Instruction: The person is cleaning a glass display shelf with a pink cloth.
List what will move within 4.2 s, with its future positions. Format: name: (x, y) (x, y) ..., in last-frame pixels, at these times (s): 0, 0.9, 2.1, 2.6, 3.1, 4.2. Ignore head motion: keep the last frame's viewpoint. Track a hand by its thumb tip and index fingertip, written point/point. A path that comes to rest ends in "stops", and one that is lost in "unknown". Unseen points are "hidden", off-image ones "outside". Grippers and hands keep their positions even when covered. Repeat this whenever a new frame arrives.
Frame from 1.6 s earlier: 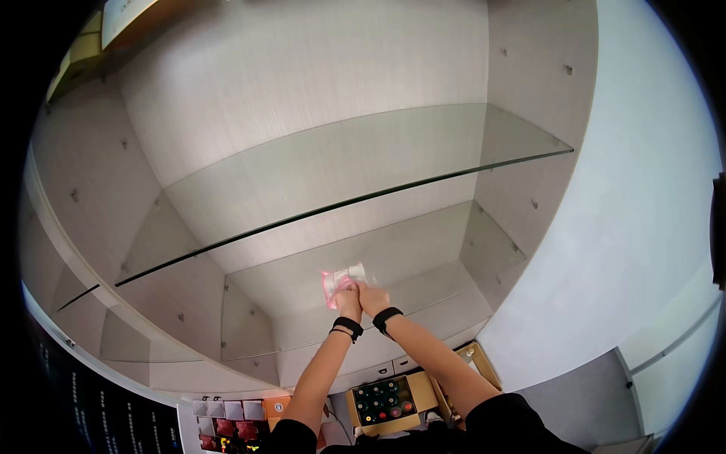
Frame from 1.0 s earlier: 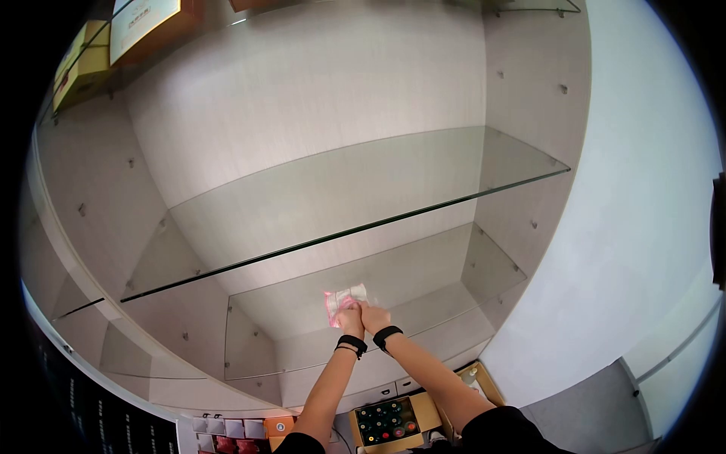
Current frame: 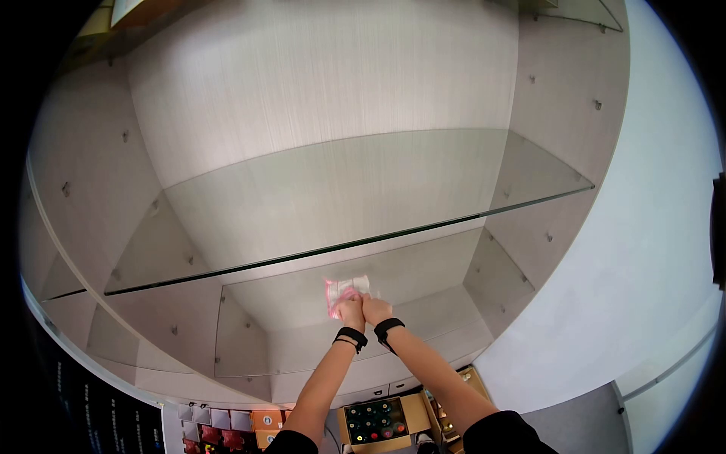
pink and white cloth: (346, 292) (342, 282) (355, 312) (367, 324) (362, 312) (358, 307)
left hand: (356, 305)/(352, 298) (354, 290)/(350, 286) (367, 325)/(362, 319) (381, 339)/(375, 331) (371, 325)/(369, 317) (369, 322)/(365, 312)
right hand: (364, 300)/(368, 298) (361, 283)/(365, 283) (376, 322)/(380, 317) (391, 338)/(394, 328) (384, 320)/(386, 316) (380, 317)/(382, 311)

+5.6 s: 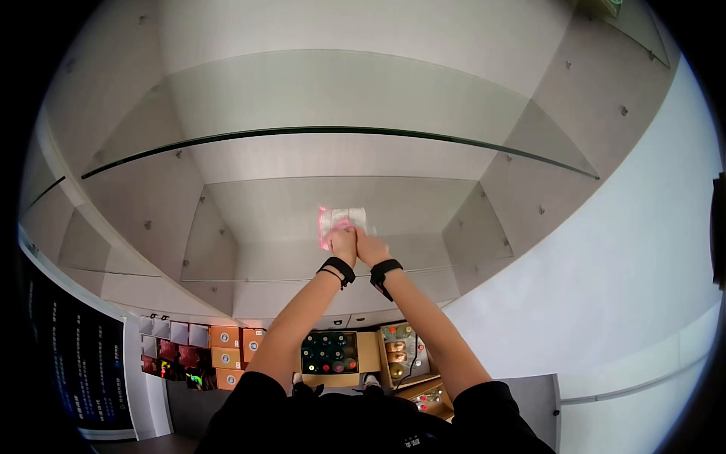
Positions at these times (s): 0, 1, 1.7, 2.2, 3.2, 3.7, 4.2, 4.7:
pink and white cloth: (340, 221) (340, 213) (340, 205) (340, 207) (339, 186) (339, 184) (342, 200) (352, 237)
left hand: (346, 238)/(345, 232) (344, 231)/(344, 223) (343, 220)/(342, 213) (345, 223)/(344, 215) (342, 199)/(342, 196) (345, 195)/(343, 193) (345, 211)/(343, 208) (357, 256)/(354, 249)
right hand: (357, 237)/(360, 228) (359, 226)/(360, 223) (358, 218)/(360, 214) (358, 219)/(359, 216) (354, 196)/(358, 196) (354, 191)/(357, 191) (357, 211)/(358, 208) (371, 257)/(371, 251)

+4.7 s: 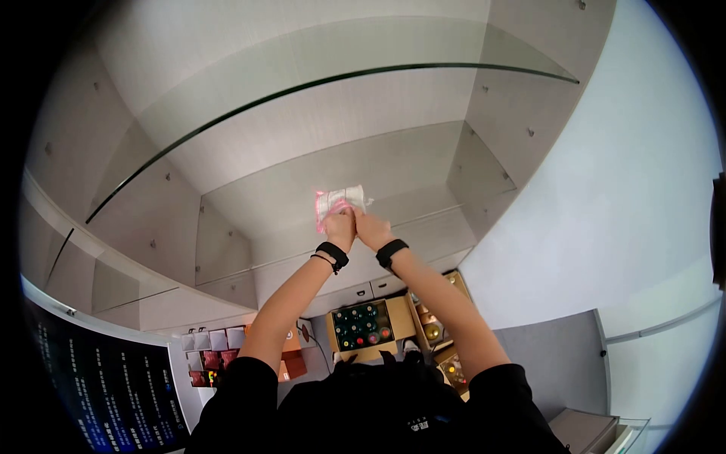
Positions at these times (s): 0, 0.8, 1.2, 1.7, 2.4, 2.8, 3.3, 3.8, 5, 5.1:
pink and white cloth: (338, 202) (342, 188) (341, 193) (340, 184) (334, 180) (338, 185) (335, 179) (333, 160) (353, 194) (357, 201)
left hand: (348, 220)/(343, 213) (352, 201)/(347, 196) (356, 207)/(350, 201) (349, 199)/(346, 192) (346, 192)/(343, 187) (351, 198)/(345, 190) (349, 191)/(346, 186) (343, 174)/(339, 166) (363, 204)/(359, 203) (367, 210)/(364, 208)
right hand: (359, 216)/(359, 211) (361, 195)/(362, 191) (364, 205)/(364, 200) (359, 195)/(361, 190) (355, 186)/(356, 180) (360, 192)/(360, 185) (358, 185)/(361, 182) (352, 165)/(355, 163) (376, 205)/(376, 199) (381, 215)/(379, 204)

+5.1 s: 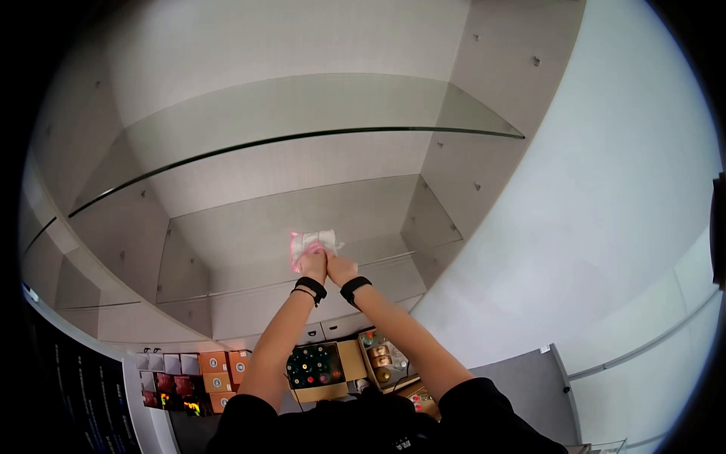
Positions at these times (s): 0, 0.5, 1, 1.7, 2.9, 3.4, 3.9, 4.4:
pink and white cloth: (311, 245) (316, 254) (312, 237) (309, 224) (307, 218) stops
left hand: (319, 254)/(317, 252) (328, 262)/(326, 263) (321, 247)/(320, 244) (316, 235)/(313, 232) (313, 230)/(310, 223) stops
right hand: (331, 259)/(330, 249) (336, 264)/(332, 257) (328, 244)/(329, 240) (325, 233)/(324, 225) (324, 227)/(323, 220) stops

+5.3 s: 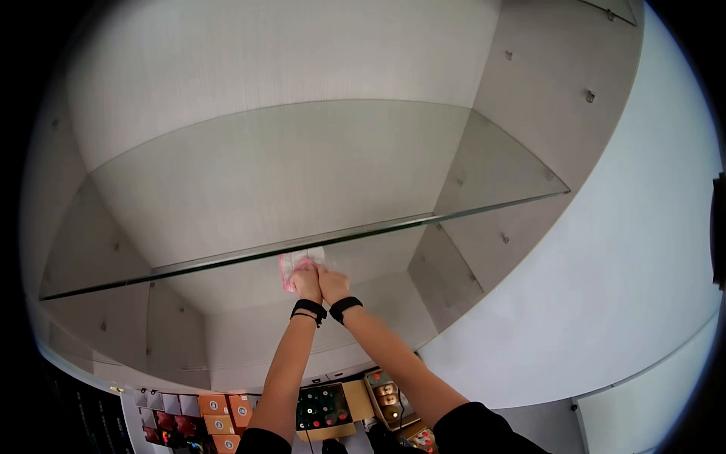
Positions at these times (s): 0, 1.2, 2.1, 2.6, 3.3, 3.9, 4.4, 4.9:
pink and white cloth: (301, 263) (298, 236) (318, 296) (319, 295) (321, 293) (318, 289) stops
left hand: (310, 275)/(306, 267) (304, 239)/(302, 240) (329, 306)/(325, 303) (327, 310)/(322, 301) (330, 310)/(325, 300) (330, 304)/(324, 295) stops
right hand: (321, 274)/(322, 265) (314, 241)/(316, 241) (341, 310)/(344, 304) (342, 311)/(343, 303) (342, 311)/(344, 300) (341, 307)/(343, 296) stops

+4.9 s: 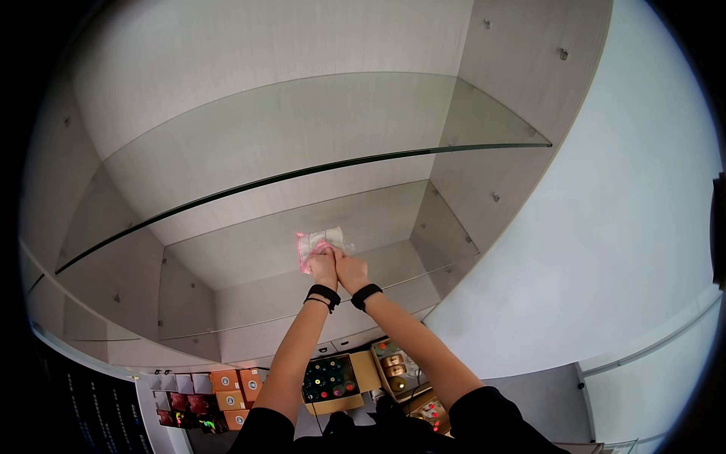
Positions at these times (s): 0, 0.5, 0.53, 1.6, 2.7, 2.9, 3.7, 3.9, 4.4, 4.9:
pink and white cloth: (319, 244) (318, 242) (319, 243) (317, 235) (313, 208) (315, 219) (335, 254) (334, 242) (335, 249) (338, 251)
left hand: (329, 260)/(323, 251) (328, 258)/(323, 251) (328, 258)/(323, 251) (325, 245)/(321, 241) (323, 216)/(321, 212) (326, 227)/(322, 222) (352, 260)/(351, 259) (350, 248)/(349, 248) (352, 256)/(351, 257) (355, 262)/(351, 257)
right hand: (338, 261)/(340, 249) (339, 259)/(340, 248) (339, 259)/(340, 247) (335, 245)/(334, 237) (331, 212)/(331, 208) (333, 225)/(333, 220) (360, 264)/(359, 254) (359, 246)/(358, 240) (360, 256)/(358, 247) (363, 264)/(362, 255)

